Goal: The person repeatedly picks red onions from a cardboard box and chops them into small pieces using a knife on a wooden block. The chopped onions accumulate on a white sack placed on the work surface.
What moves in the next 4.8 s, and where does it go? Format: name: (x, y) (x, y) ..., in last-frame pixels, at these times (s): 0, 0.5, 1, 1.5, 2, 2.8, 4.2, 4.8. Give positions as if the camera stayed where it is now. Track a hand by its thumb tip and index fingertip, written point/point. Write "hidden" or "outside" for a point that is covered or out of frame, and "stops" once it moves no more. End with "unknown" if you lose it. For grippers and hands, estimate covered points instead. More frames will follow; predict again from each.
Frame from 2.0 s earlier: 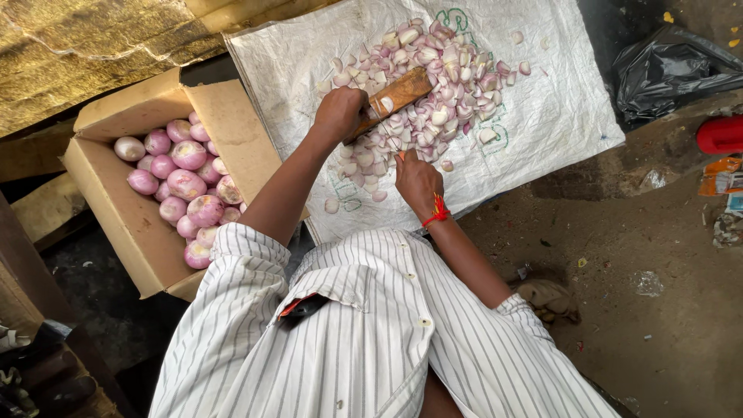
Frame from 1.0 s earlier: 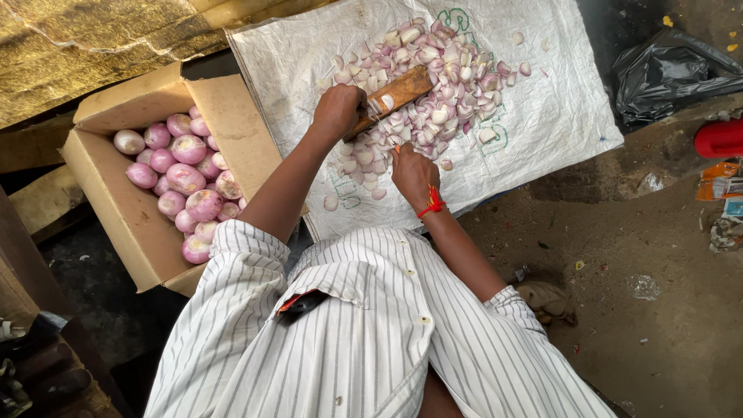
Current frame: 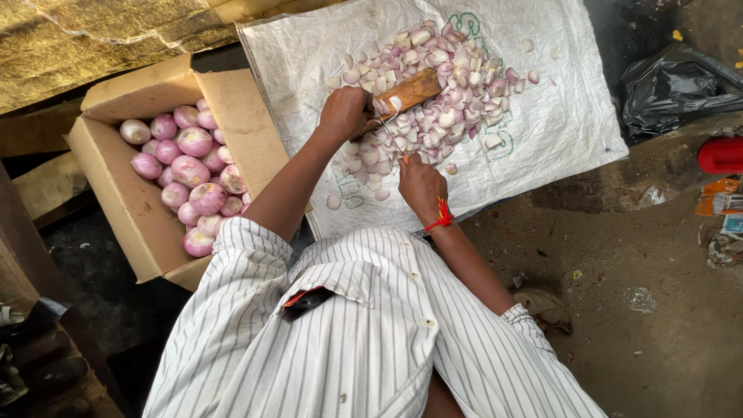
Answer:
knife with orange handle: (390, 135) (388, 135) (386, 137) (386, 137) (379, 126) (378, 135) (414, 156) (420, 162)
small red onion end piece: (371, 109) (369, 108) (369, 107) (370, 104) (318, 119) (135, 145) hidden hidden
peeled red onion: (168, 151) (168, 151) (168, 151) (168, 151) (168, 151) (168, 151) (153, 145) (205, 157)
left hand: (365, 113)/(367, 108) (365, 112)/(366, 108) (362, 111)/(365, 108) (362, 109)/(366, 106) (321, 122)/(323, 107) (133, 149)/(130, 136) (169, 146)/(160, 136) (225, 154)/(201, 162)
right hand: (399, 161)/(412, 166) (398, 162)/(411, 169) (394, 164)/(406, 172) (393, 165)/(404, 174) (393, 168)/(402, 174) (396, 167)/(404, 172) (416, 203)/(420, 216) (419, 209)/(420, 214)

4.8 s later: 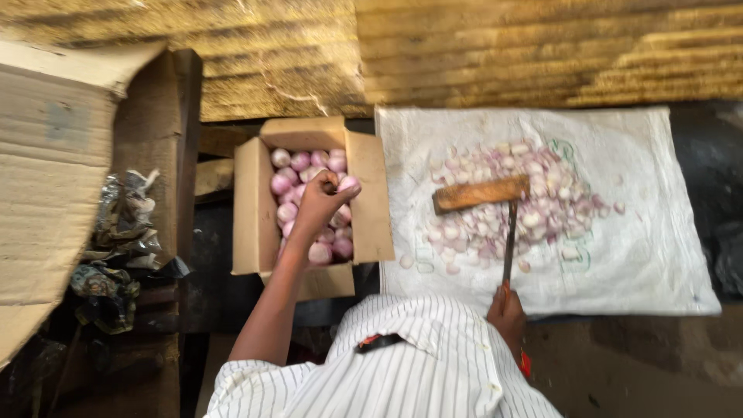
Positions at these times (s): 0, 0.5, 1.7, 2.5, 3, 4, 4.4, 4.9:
knife with orange handle: (510, 246) (531, 262) (497, 213) (482, 208) (496, 204) (497, 221) stops
peeled red onion: (347, 186) (495, 200) (489, 191) stops
red onion half: hidden hidden hidden hidden (512, 190) (527, 217) stops
left hand: (356, 188)/(336, 189) (492, 211)/(502, 187) (482, 197)/(486, 182) (479, 192)/(477, 184) (486, 200)/(480, 189) (479, 189)/(481, 190) stops
right hand: (499, 289)/(497, 295) (516, 301)/(512, 308) (496, 252)/(499, 258) (483, 235)/(487, 245) (498, 242)/(492, 248) (498, 244)/(506, 254) stops

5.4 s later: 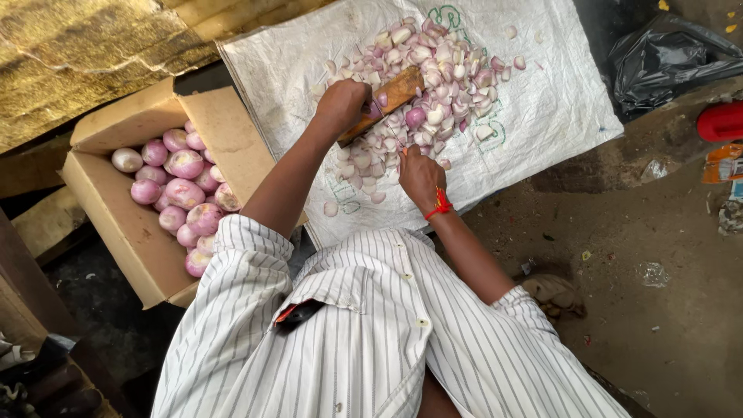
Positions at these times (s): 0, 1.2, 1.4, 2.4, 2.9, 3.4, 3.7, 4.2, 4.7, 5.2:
knife with orange handle: (390, 128) (387, 124) (390, 126) (385, 126) (385, 127) (382, 128) (383, 114) (387, 141) (434, 119) (461, 134)
peeled red onion: (374, 104) (370, 105) (370, 106) (365, 103) (366, 101) (362, 100) (358, 98) (290, 86) hidden hidden
left hand: (365, 105)/(363, 101) (360, 105)/(362, 102) (361, 105)/(362, 102) (360, 104)/(361, 100) (360, 104)/(362, 101) (358, 102)/(360, 99) (356, 98)/(359, 95) (288, 83)/(288, 77) (403, 122)/(405, 109) (413, 121)/(412, 102)
right hand: (398, 151)/(410, 156) (398, 151)/(411, 156) (398, 153)/(411, 157) (395, 154)/(408, 156) (395, 153)/(408, 157) (394, 156)/(408, 159) (396, 153)/(406, 158) (392, 169)/(401, 169) (438, 154)/(446, 162) (454, 179)/(456, 188)

